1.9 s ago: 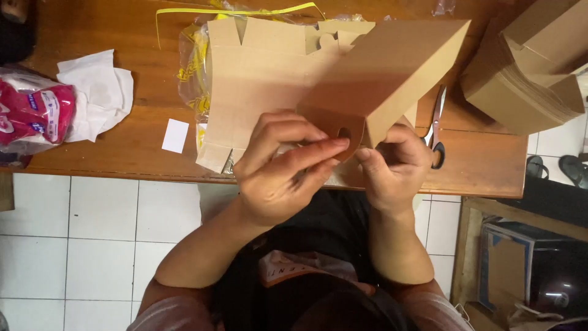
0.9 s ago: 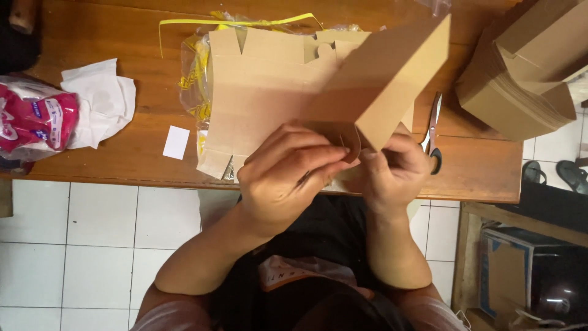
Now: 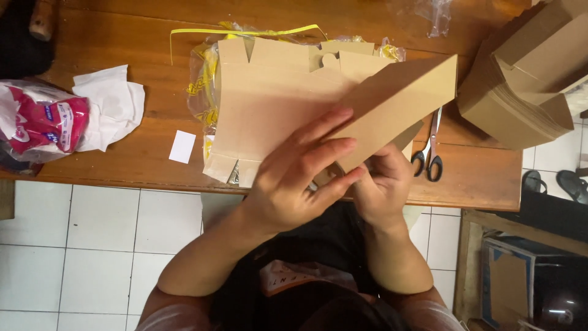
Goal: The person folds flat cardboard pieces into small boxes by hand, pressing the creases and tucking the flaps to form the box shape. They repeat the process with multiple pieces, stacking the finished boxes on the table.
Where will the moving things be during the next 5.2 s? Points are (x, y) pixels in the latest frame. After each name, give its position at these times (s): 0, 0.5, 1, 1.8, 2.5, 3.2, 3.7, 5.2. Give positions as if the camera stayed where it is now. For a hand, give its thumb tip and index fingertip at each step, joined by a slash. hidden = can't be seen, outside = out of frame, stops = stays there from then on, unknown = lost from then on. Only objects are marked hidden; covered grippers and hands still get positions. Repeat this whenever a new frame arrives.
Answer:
brown cardboard box with hinged lid: (381, 118) (354, 119) (306, 93) (318, 103) (352, 100) (346, 96) (340, 91) (325, 89)
left hand: (364, 173)/(348, 138) (288, 128)/(269, 87) (221, 91)/(208, 49) (321, 164)/(324, 158) (362, 144)/(365, 133) (353, 142)/(357, 131) (357, 145)/(358, 141) (347, 140)/(354, 117)
right hand: (352, 164)/(357, 149) (333, 163)/(324, 134) (327, 166)/(353, 158) (361, 178)/(365, 169) (400, 141)/(422, 105) (386, 130)/(412, 121) (375, 131)/(407, 107) (379, 131)/(394, 123)

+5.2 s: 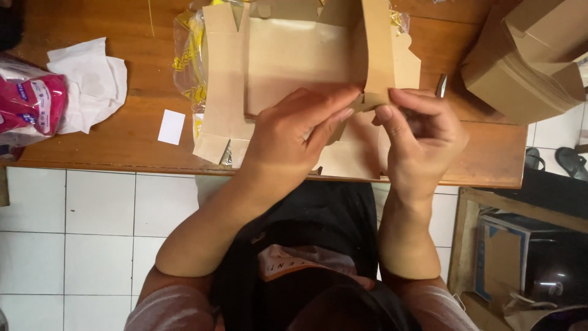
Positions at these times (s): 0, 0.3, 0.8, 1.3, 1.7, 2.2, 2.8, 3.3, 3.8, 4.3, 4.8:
brown cardboard box with hinged lid: (322, 60) (309, 65) (342, 53) (345, 65) (347, 61) (347, 60) (344, 61) (347, 64) (329, 68) (389, 99) (380, 88)
left hand: (346, 116)/(353, 90) (345, 114)/(350, 86) (325, 97)/(311, 65) (348, 121)/(338, 112) (350, 122)/(347, 109) (349, 119)/(343, 115) (353, 128)/(345, 123) (363, 131)/(367, 117) (333, 140)/(341, 125) (322, 120)/(280, 37) (302, 80)/(313, 63)
right hand: (380, 107)/(396, 96) (371, 102)/(388, 90) (353, 136)/(360, 114) (373, 124)/(383, 120) (373, 117)/(385, 123) (370, 113)/(387, 123) (370, 112)/(387, 117) (387, 118)/(398, 120) (444, 106)/(441, 70) (432, 68)/(466, 30) (412, 132)/(439, 71)

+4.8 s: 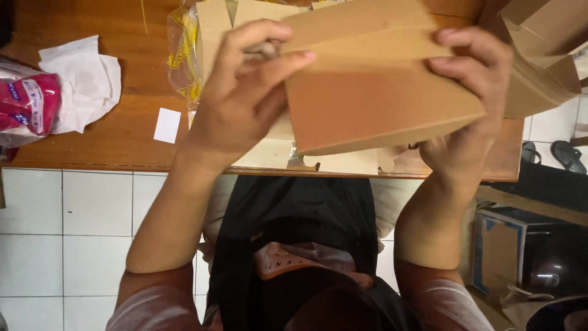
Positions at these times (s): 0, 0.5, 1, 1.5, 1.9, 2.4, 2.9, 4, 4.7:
brown cardboard box with hinged lid: (377, 83) (365, 99) (391, 66) (397, 50) (370, 89) (552, 101) (565, 88) (338, 111) (336, 109)
left hand: (298, 76)/(309, 58) (298, 111)/(331, 73) (336, 84)/(274, 57) (340, 73)/outside (336, 86)/(302, 53) (481, 140)/(478, 59) (516, 121)/(510, 46) (292, 98)/(309, 48) (294, 85)/(300, 36)
right hand: (408, 127)/(435, 64) (393, 133)/(403, 99) (436, 113)/(498, 25) (461, 94)/(518, 7) (452, 96)/(482, 52) outside outside (372, 87)/(366, 49) (366, 89)/(370, 50)

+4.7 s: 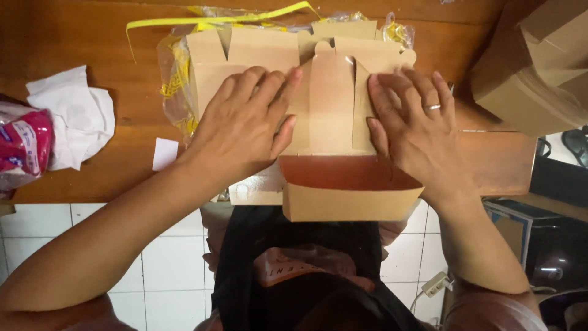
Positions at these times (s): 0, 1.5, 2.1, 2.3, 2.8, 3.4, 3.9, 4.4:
brown cardboard box with hinged lid: (338, 143) (360, 154) (348, 137) (396, 129) (480, 154) outside outside (565, 74)
left hand: (294, 119)/(298, 69) (276, 118)/(309, 121) (309, 185)/(292, 173) (329, 177)/(314, 131) (431, 157)/(436, 112) outside (573, 34)/(571, 15) (511, 57)/(526, 41)
right hand: (370, 118)/(374, 79) (406, 155)/(408, 154) (388, 175)/(415, 160) (448, 164)/(467, 150) (524, 167)/(560, 162) outside outside outside

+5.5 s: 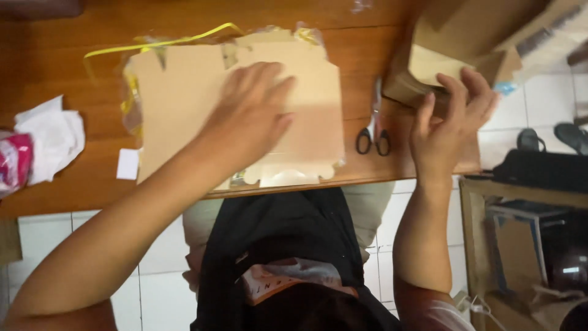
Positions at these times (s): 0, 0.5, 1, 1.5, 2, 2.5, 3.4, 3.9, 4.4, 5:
flat die-cut cardboard sheet: (239, 118) (236, 115) (225, 112) (219, 116) (221, 113) (230, 109) (222, 109) (231, 110) (238, 112) (234, 115)
left hand: (291, 119)/(291, 81) (158, 129)/(137, 91) (176, 193)/(151, 152) (165, 197)/(161, 170) (171, 172)/(174, 167) (180, 156)/(159, 125) (205, 154)/(177, 148) (211, 145)/(161, 90) (210, 136)/(157, 67) (179, 70)/(168, 39)
right hand: (433, 95)/(438, 81) (244, 157)/(224, 113) (192, 190)/(186, 150) (200, 197)/(185, 158) (196, 177)/(190, 168) (204, 162)/(207, 118) (210, 157)/(205, 106) (198, 81)/(187, 40) (198, 93)/(194, 50) (185, 89)/(181, 41)

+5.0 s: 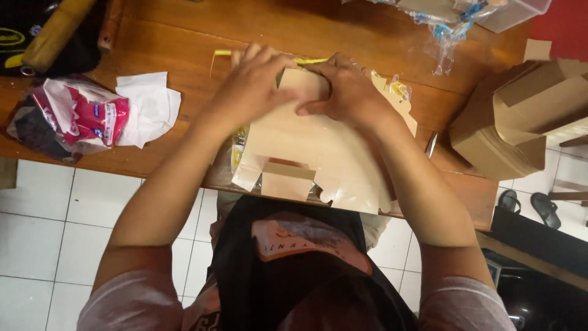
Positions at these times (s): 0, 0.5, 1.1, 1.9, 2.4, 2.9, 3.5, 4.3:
left hand: (298, 95)/(294, 65) (299, 87)/(293, 82) (301, 103)/(301, 73) (291, 126)/(289, 113) (272, 103)/(257, 59) (273, 96)/(264, 60) (265, 81)/(260, 70) (270, 87)/(260, 85)
right hand: (299, 113)/(302, 68) (318, 98)/(322, 91) (315, 98)/(313, 73) (302, 125)/(307, 100) (300, 133)/(274, 108) (294, 131)/(280, 107) (293, 131)/(279, 108) (287, 129)/(276, 109)

